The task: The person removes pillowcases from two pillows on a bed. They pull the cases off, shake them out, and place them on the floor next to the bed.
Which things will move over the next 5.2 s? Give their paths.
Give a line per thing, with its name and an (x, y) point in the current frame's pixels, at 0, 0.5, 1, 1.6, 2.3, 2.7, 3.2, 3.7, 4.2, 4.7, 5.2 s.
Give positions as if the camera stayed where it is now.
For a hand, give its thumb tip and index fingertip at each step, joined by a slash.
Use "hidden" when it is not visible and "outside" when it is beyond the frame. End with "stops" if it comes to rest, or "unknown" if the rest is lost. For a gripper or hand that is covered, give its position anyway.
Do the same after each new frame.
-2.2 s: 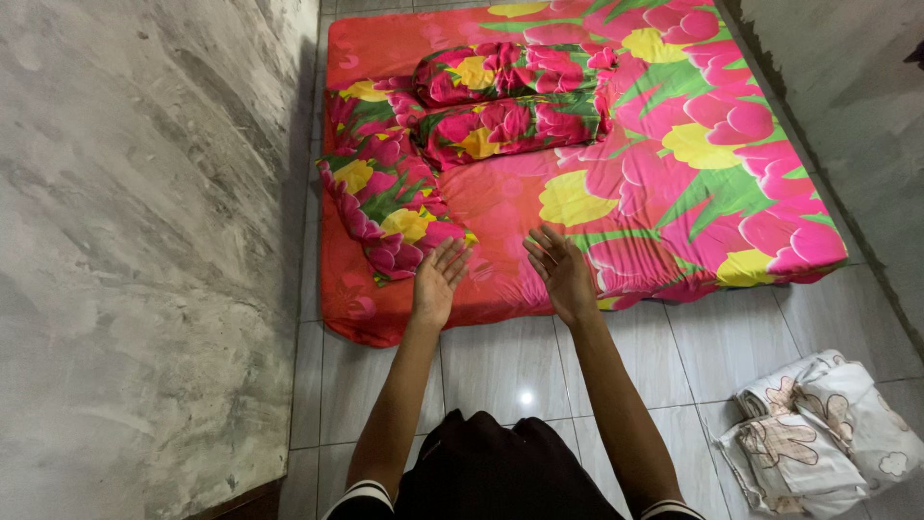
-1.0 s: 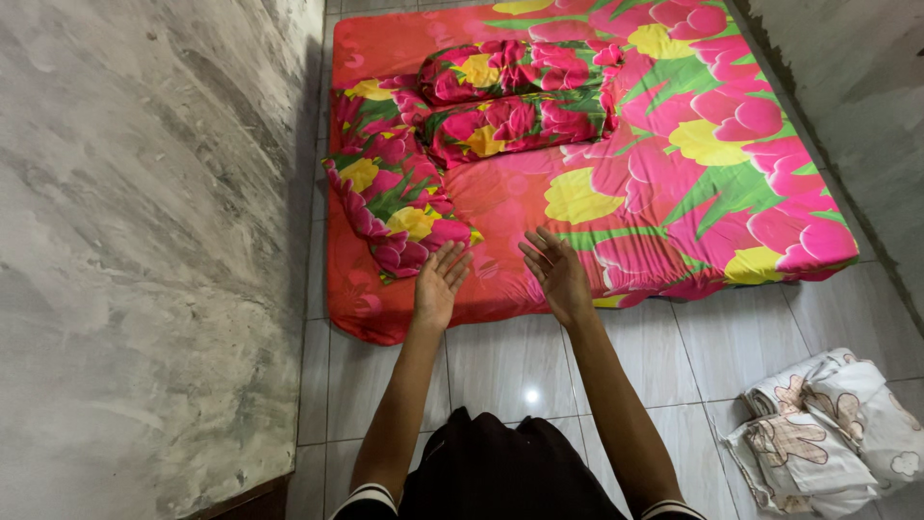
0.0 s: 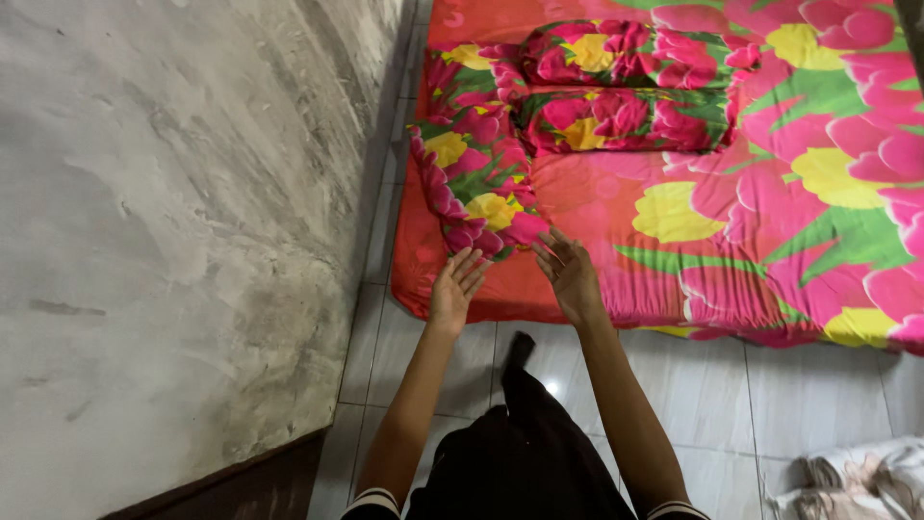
pink floral pillowcase: (478, 188) (478, 188) (478, 188) (478, 188) (411, 182) (416, 174) (430, 153) (458, 124) (485, 98) (434, 146) (449, 142)
left hand: (449, 259)/(469, 248) (412, 168)/(431, 161) (381, 97)/(399, 99) (384, 134)/(391, 139) (387, 148)/(392, 154) (389, 142)/(394, 148) (386, 134)/(389, 140) (383, 105)/(393, 106) (411, 70)/(410, 68) (419, 94)/(418, 84) (423, 91)/(419, 82)
right hand: (579, 241)/(551, 228) (533, 144)/(510, 139) (467, 80)/(454, 81) (425, 109)/(434, 110) (407, 120)/(425, 110) (406, 110)/(423, 102) (416, 103)/(431, 89) (473, 61)/(477, 40) (525, 69)/(542, 55) (426, 47)/(423, 22) (443, 75)/(430, 54)

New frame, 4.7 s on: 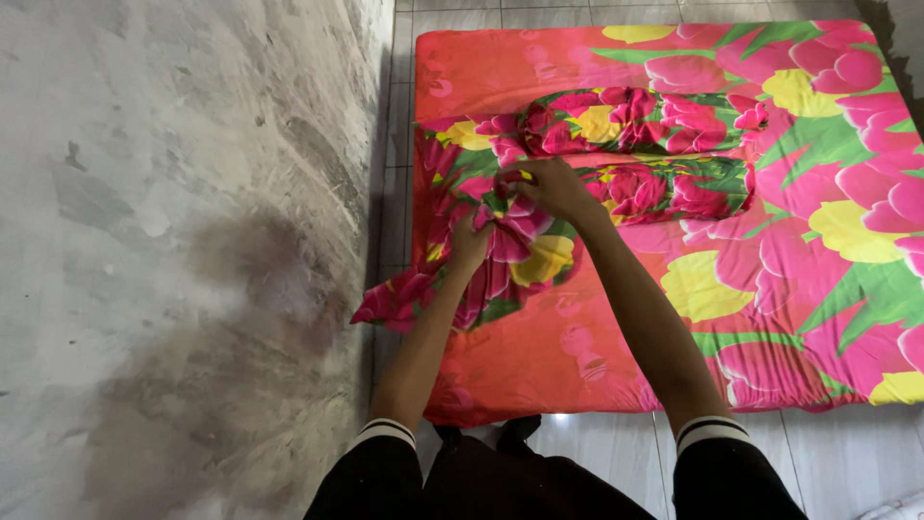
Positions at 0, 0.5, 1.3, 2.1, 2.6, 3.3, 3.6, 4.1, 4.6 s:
pink floral pillowcase: (498, 257) (513, 250) (548, 235) (547, 266) (539, 267) (545, 236) (533, 286) (524, 282) (518, 277)
red and yellow striped pillow: hidden hidden hidden hidden hidden (574, 280) (585, 267) (563, 297) (557, 297)
left hand: (493, 224)/(491, 212) (501, 224)/(495, 213) (526, 211)/(541, 173) (564, 232)/(565, 201) (556, 214)/(554, 193) (551, 213)/(527, 159) (543, 197)/(539, 187) (528, 197)/(541, 196) (522, 193)/(531, 185)
right hand: (513, 190)/(506, 162) (528, 211)/(511, 189) (595, 198)/(576, 186) (626, 204)/(630, 185) (569, 236)/(572, 229) (634, 218)/(625, 201) (621, 212)/(611, 205) (581, 248)/(576, 238) (553, 244)/(552, 227)

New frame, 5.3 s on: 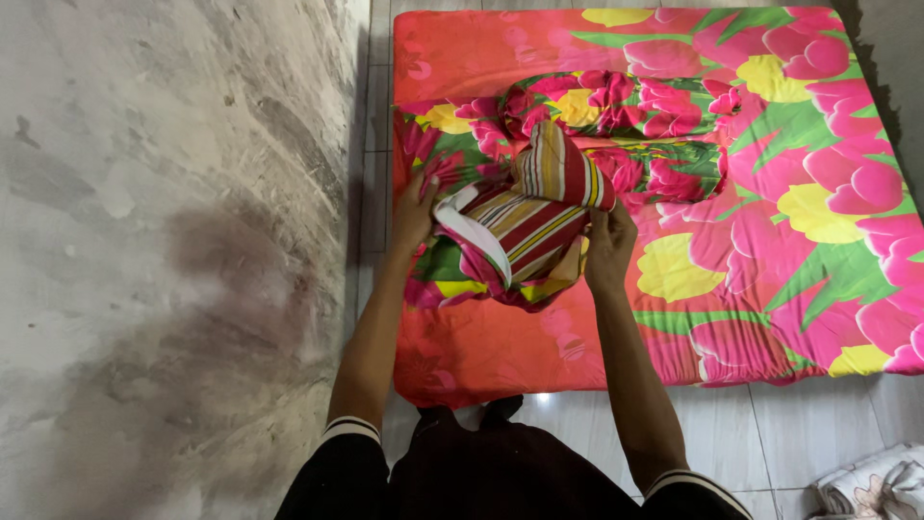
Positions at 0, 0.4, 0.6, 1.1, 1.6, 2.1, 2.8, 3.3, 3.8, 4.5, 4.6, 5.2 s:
pink floral pillowcase: (469, 260) (477, 280) (490, 297) (491, 269) (499, 233) (489, 272) (500, 293) (486, 305) (473, 296) (443, 222) (442, 222) (460, 215)
red and yellow striped pillow: (541, 209) (554, 204) (548, 202) (471, 170) (439, 146) (470, 173) (480, 194) (502, 200) (495, 172) (572, 231) (567, 253) hidden
left hand: (438, 177)/(431, 164) (538, 230)/(502, 194) (531, 225)/(499, 229) (487, 180)/(482, 174) (438, 138)/(423, 135) (448, 133)/(453, 136) (487, 155)/(473, 185) (399, 222)/(407, 226) (462, 289)/(475, 291) (389, 211)/(391, 204) (395, 203)/(390, 195) (430, 166)/(435, 177)
right hand: (599, 206)/(590, 197) (604, 197)/(596, 191) (591, 194)/(582, 188) (511, 251)/(520, 211) (580, 251)/(583, 249) (574, 264)/(572, 244) (509, 199)/(507, 176) (548, 183)/(539, 162) (559, 163)/(562, 136) (608, 214)/(608, 211) (589, 234)/(587, 231) (516, 249)/(521, 252)

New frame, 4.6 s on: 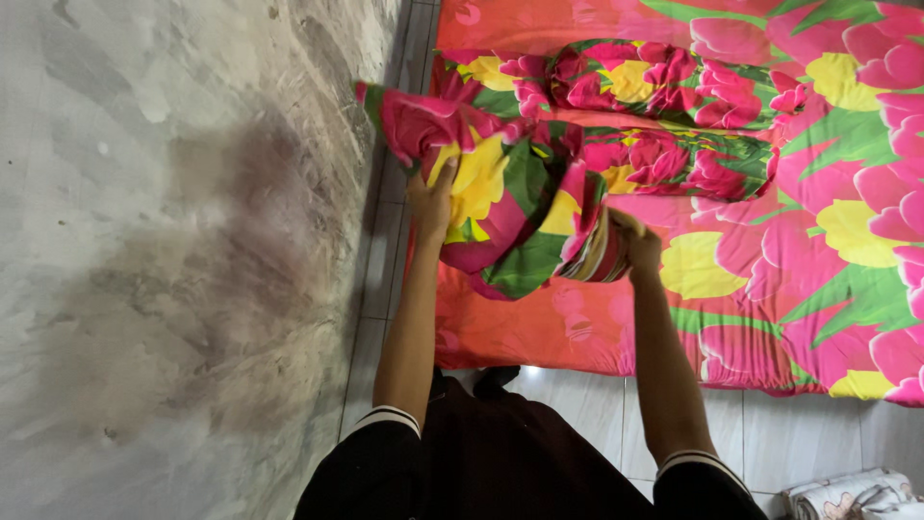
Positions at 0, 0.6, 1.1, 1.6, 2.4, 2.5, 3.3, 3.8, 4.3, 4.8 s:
pink floral pillowcase: (494, 191) (523, 186) (524, 189) (521, 212) (544, 200) (547, 194) (535, 181) (520, 179) (555, 159) (524, 127)
red and yellow striped pillow: (599, 246) hidden hidden (551, 338) (482, 296) (481, 297) (475, 282) (555, 279) (555, 293) (511, 285)
left hand: (452, 161)/(444, 152) (505, 129)/(504, 142) (497, 111)/(497, 105) (473, 80)/(471, 101) (537, 56)/(550, 47) (531, 27)/(540, 58) (499, 38)/(511, 49) (433, 139)/(398, 93) (509, 187)/(494, 143) (484, 116)/(472, 81)
right hand: (627, 230)/(625, 227) (551, 232)/(554, 235) (540, 245)/(545, 246) (552, 255)/(555, 258) (534, 253)/(538, 255) (530, 262)/(534, 265) (521, 252)/(525, 254) (584, 206)/(584, 211) (610, 193)/(605, 197) (597, 197)/(590, 208)

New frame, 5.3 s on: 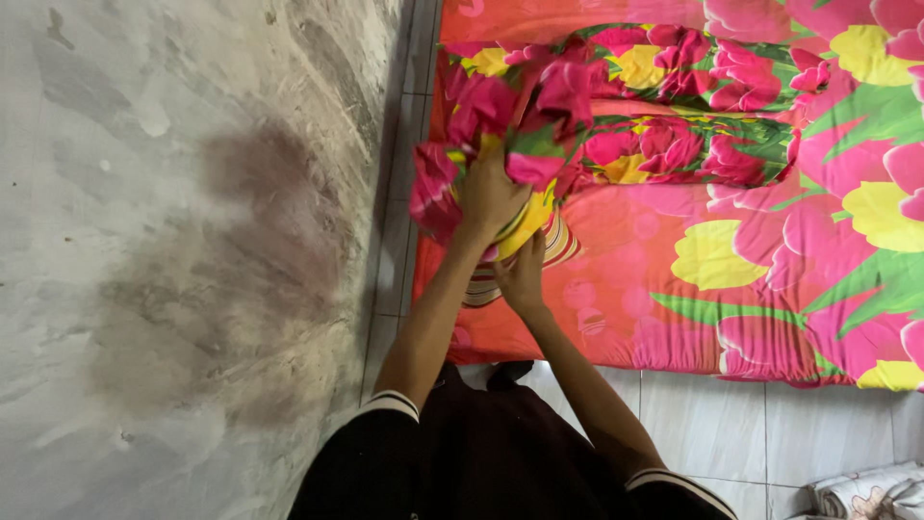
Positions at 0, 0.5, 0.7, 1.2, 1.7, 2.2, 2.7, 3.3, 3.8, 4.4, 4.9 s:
pink floral pillowcase: (502, 152) (489, 194) (480, 202) (427, 184) (415, 230) (377, 224) (485, 250) (449, 224) (463, 268) (475, 270) (579, 274)
red and yellow striped pillow: (520, 260) (504, 300) (532, 290) (565, 235) (602, 248) (615, 249) (578, 255) (534, 250) (540, 247) (574, 253) (677, 308)
left hand: (530, 174)/(511, 141) (483, 156)/(483, 152) (445, 142)/(439, 129) (352, 137)/(343, 136) (365, 200)/(344, 179) (438, 209)/(431, 179) (522, 225)/(518, 198) (529, 207)/(527, 182) (491, 203)/(495, 181) (514, 226)/(524, 202) (652, 247)/(670, 241)
right hand: (499, 251)/(524, 226) (549, 247)/(544, 240) (576, 246)/(569, 245) (655, 242)/(640, 223) (701, 243)/(691, 232) (696, 252)/(688, 235) (679, 225)/(667, 230) (555, 277)/(577, 224) (589, 250)/(591, 230) (643, 263)/(634, 246) (776, 356)/(772, 326)

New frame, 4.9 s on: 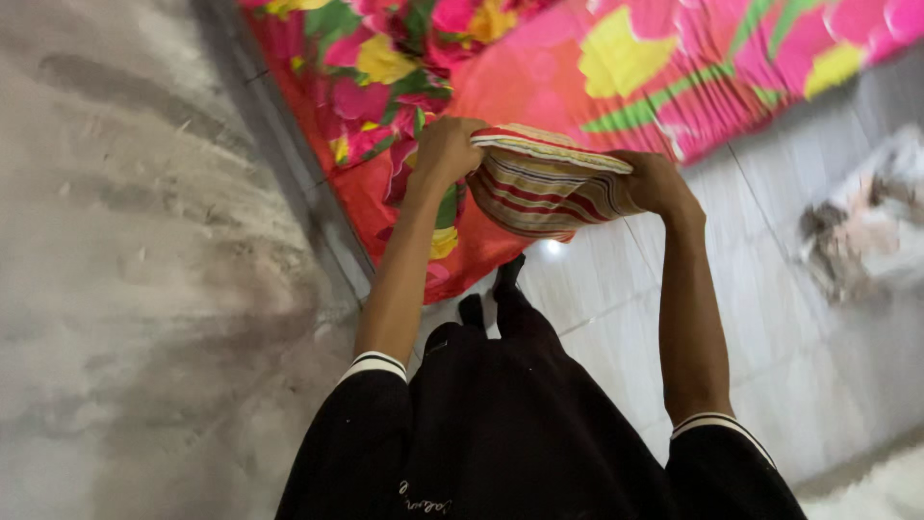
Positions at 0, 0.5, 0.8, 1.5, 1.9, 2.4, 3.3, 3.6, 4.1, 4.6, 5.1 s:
pink floral pillowcase: (430, 209) (640, 204) (714, 265) (813, 317) (851, 311) (759, 314) outside outside outside outside outside
red and yellow striped pillow: (549, 181) (715, 301) (744, 365) (845, 398) (861, 386) (743, 382) stops
left hand: (475, 147)/(486, 132) (694, 228)/(716, 225) (749, 291)/(768, 294) (861, 342)/(879, 337) (824, 350)/(845, 347) (790, 366)/(782, 361) outside outside outside outside outside
right hand: (621, 179)/(606, 156) (782, 353)/(773, 327) (810, 433)/(802, 401) outside (860, 451)/(873, 433) (745, 382)/(771, 382) outside outside outside outside outside

